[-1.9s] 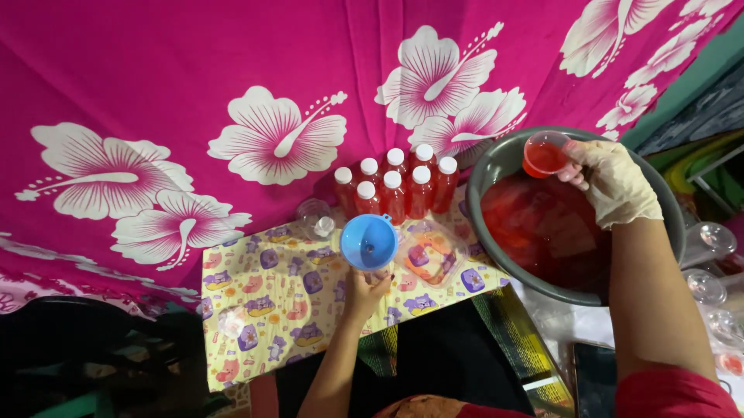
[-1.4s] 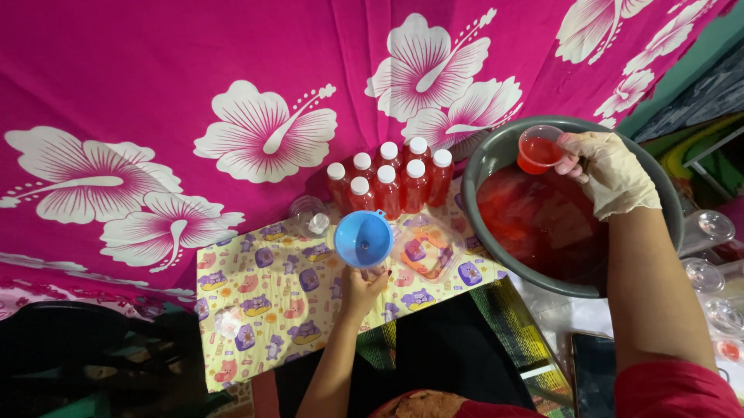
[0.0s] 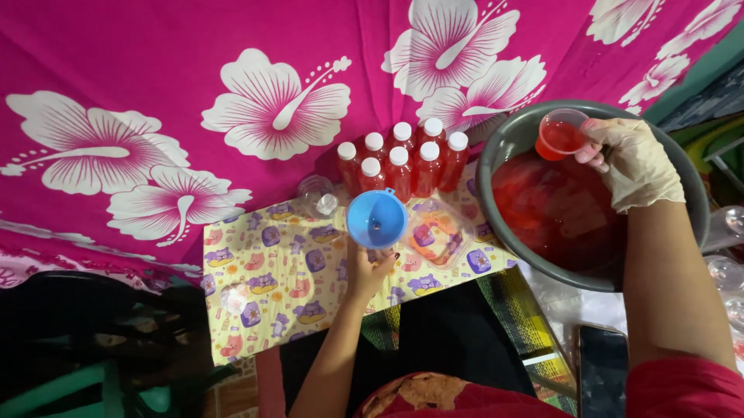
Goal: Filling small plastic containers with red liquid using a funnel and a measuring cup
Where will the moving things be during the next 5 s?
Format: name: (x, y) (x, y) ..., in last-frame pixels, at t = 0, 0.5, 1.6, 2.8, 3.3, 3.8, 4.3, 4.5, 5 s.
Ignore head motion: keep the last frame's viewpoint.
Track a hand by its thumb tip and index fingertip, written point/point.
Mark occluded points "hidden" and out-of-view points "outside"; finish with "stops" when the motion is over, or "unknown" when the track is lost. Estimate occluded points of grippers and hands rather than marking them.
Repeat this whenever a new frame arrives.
clear plastic measuring cup: (560, 135) (561, 135) (565, 133) (556, 138) (561, 132) (562, 130) (556, 103) (479, 103) (390, 148)
left hand: (392, 253)/(377, 234) (388, 253)/(374, 235) (388, 253)/(371, 234) (553, 391)/(575, 374) (443, 327)/(455, 314) (366, 267)/(329, 235) (394, 256)/(362, 230) (389, 255)/(365, 228) (391, 250)/(366, 221)
right hand: (587, 125)/(582, 129) (586, 124)/(582, 130) (592, 123)/(585, 127) (581, 128)/(575, 132) (587, 121)/(581, 131) (587, 121)/(582, 131) (593, 90)/(589, 112) (505, 84)/(496, 94) (404, 128)/(409, 149)

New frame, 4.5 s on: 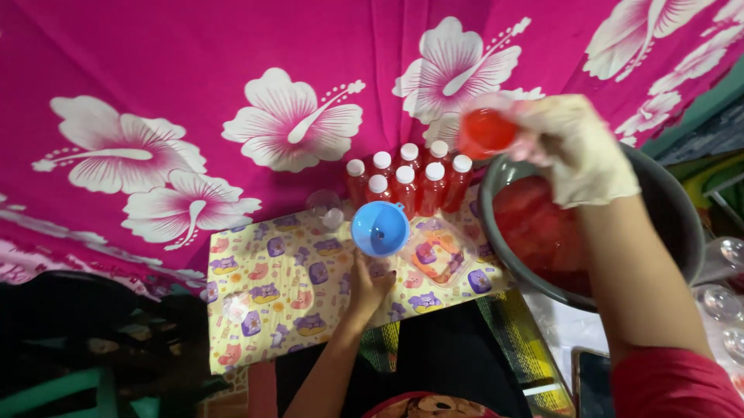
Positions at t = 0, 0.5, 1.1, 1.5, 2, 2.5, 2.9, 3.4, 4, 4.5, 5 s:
clear plastic measuring cup: (487, 128) (402, 166) (388, 183) (385, 182) (383, 183) stops
right hand: (512, 111)/(503, 120) (416, 148)/(420, 168) (400, 166)/(407, 187) (396, 166)/(406, 190) (394, 166)/(407, 192) stops

